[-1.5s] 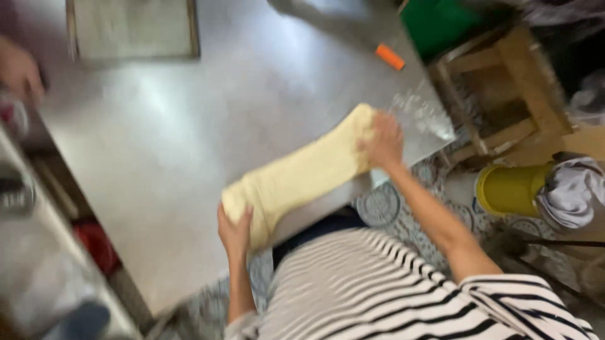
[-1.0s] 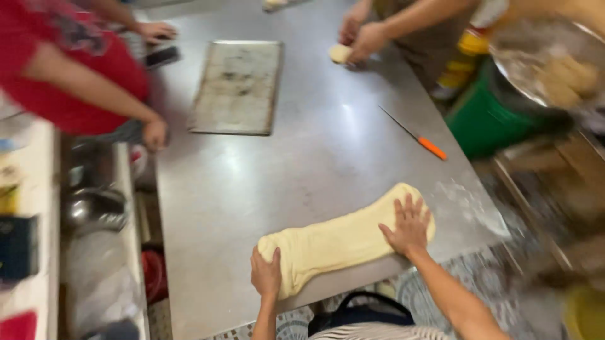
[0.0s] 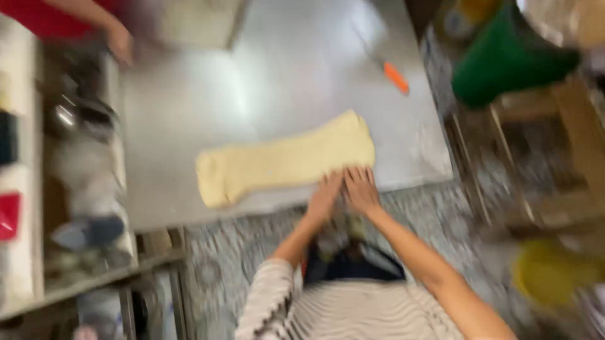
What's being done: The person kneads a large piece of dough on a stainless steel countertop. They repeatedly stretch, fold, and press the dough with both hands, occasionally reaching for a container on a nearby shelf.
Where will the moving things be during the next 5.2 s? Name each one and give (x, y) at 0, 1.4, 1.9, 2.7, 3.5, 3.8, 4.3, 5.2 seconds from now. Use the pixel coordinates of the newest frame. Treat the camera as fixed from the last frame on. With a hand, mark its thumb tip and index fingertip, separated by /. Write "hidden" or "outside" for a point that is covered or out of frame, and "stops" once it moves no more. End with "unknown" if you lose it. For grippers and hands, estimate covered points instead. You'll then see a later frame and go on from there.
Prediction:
large piece of pale dough: (288, 161) (274, 159) (272, 162) (286, 149) (300, 155) (306, 151) stops
left hand: (341, 209)/(340, 173) (212, 200)/(205, 192) (207, 177)/(184, 164) (291, 170)/(290, 139) (268, 160)/(249, 144) (346, 140)/(344, 118) (332, 133)/(332, 107) (293, 156)/(297, 134)
right hand: (342, 191)/(345, 171) (357, 146)/(361, 132) (235, 165)/(228, 145) (336, 131)/(332, 131) (329, 132)/(335, 119) (320, 130)/(321, 113) (307, 125)/(308, 106) (256, 158)/(255, 134)

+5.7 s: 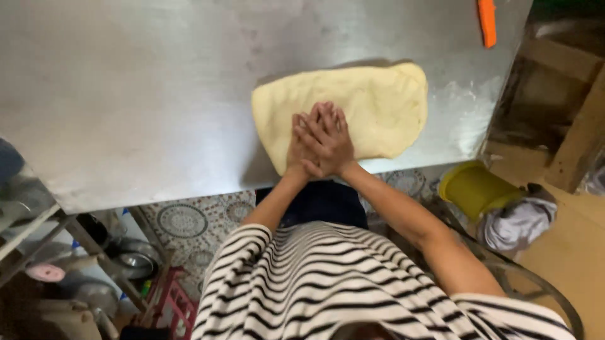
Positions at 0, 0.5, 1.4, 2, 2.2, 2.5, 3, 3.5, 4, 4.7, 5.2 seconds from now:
large piece of pale dough: (340, 115) (333, 126) (336, 115) (333, 118) (329, 119) (328, 121) (335, 128) (336, 126) (337, 131) (329, 142) (328, 131)
left hand: (323, 140)/(331, 115) (396, 147)/(401, 119) (392, 83)/(398, 49) (333, 96)/(340, 65) (295, 113)/(296, 78) (293, 98)/(291, 60) (320, 165)/(317, 138) (374, 185)/(384, 162) (351, 188)/(354, 168) (308, 203)/(305, 184) (306, 180)/(306, 156)
right hand: (299, 164)/(294, 128) (367, 172)/(362, 136) (358, 75)/(373, 33) (299, 95)/(306, 47) (260, 130)/(256, 82) (255, 109)/(250, 66) (306, 174)/(312, 142) (377, 185)/(382, 164) (344, 187)/(345, 169) (298, 198)/(298, 177) (332, 160)/(335, 142)

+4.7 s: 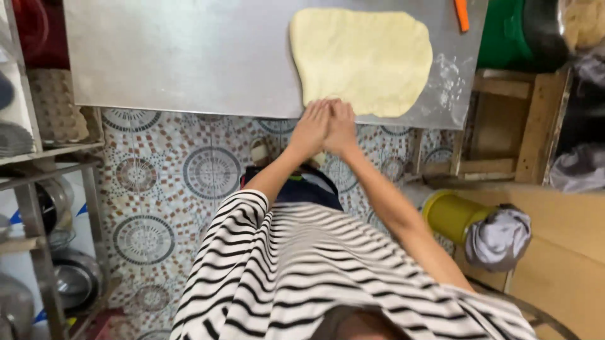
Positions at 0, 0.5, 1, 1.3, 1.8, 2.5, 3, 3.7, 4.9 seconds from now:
large piece of pale dough: (360, 61) (355, 66) (347, 61) (354, 53) (360, 51) (363, 57) (364, 59) (365, 44) (371, 49)
left hand: (331, 132)/(332, 106) (332, 109)/(332, 91) (392, 34)/(390, 15) (393, 55)/(403, 38) (403, 51)/(402, 34) (393, 44)/(388, 5) (391, 37)/(382, 3) (382, 18)/outside (352, 42)/(332, 10)
right hand: (321, 130)/(323, 109) (354, 99)/(357, 83) (398, 36)/(403, 24) (406, 60)/(407, 50) (411, 25)/(411, 21) (400, 20)/(404, 16) (393, 18)/outside (392, 0)/outside (351, 11)/(356, 4)

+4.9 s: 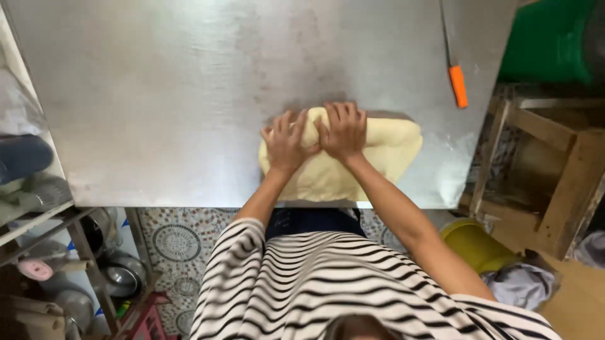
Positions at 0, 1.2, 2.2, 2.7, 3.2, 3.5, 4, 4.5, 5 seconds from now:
large piece of pale dough: (338, 154) (361, 131) hidden hidden hidden hidden hidden hidden hidden
left hand: (321, 141)/(297, 112) (310, 114)/(310, 103) outside outside outside outside outside outside outside
right hand: (314, 120)/(324, 104) (298, 124)/(304, 108) outside outside outside outside outside outside outside

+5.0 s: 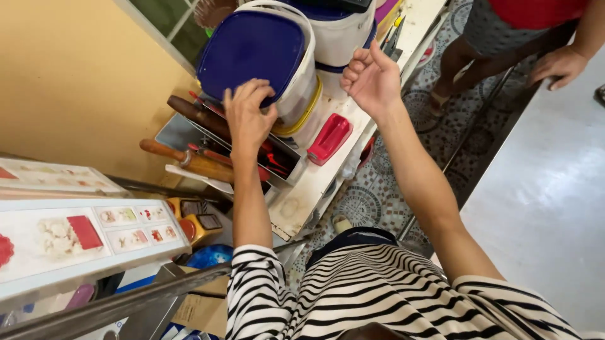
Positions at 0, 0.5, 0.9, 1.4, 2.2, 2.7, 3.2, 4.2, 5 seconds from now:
dark blue container lid: (251, 57) (260, 55) (272, 51) hidden hidden hidden hidden hidden hidden
left hand: (270, 109)/(273, 96) (280, 103)/(277, 96) (294, 89)/(288, 78) (563, 280)/(578, 270) outside outside outside outside outside
right hand: (371, 43)/(355, 57) (403, 100)/(389, 109) (470, 179)/(449, 178) (588, 308)/outside outside outside outside outside outside

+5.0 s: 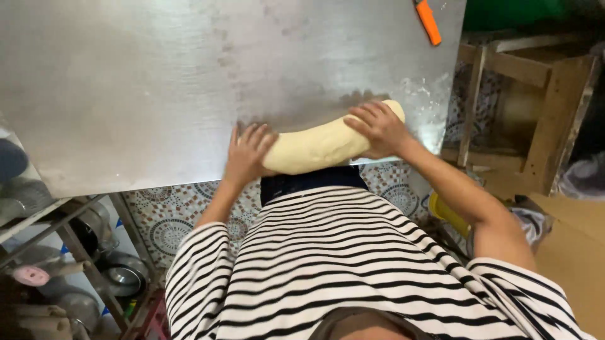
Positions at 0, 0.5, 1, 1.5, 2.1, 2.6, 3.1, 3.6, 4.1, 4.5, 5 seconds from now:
large piece of pale dough: (321, 144) (324, 130) (312, 135) (314, 127) (346, 147) (344, 130) (338, 140) (395, 150) (407, 127) (361, 142) (324, 90)
left hand: (277, 164)/(273, 131) (318, 132)/(305, 98) (249, 132)/(228, 120) (290, 130)/(284, 132) (292, 122)/(282, 121) (299, 100)/(291, 106) (343, 83)/(337, 66) (336, 123)/(344, 109) (339, 129)/(345, 108) (345, 104)/(336, 74) (347, 77)/(344, 48)
right hand: (351, 152)/(345, 115) (322, 128)/(325, 92) (384, 102)/(399, 81) (346, 110)/(347, 109) (327, 145)/(331, 125) (334, 102)/(343, 95) (357, 75)/(361, 61) (366, 129)/(369, 116) outside (403, 66)/(407, 58) (352, 65)/(355, 47)

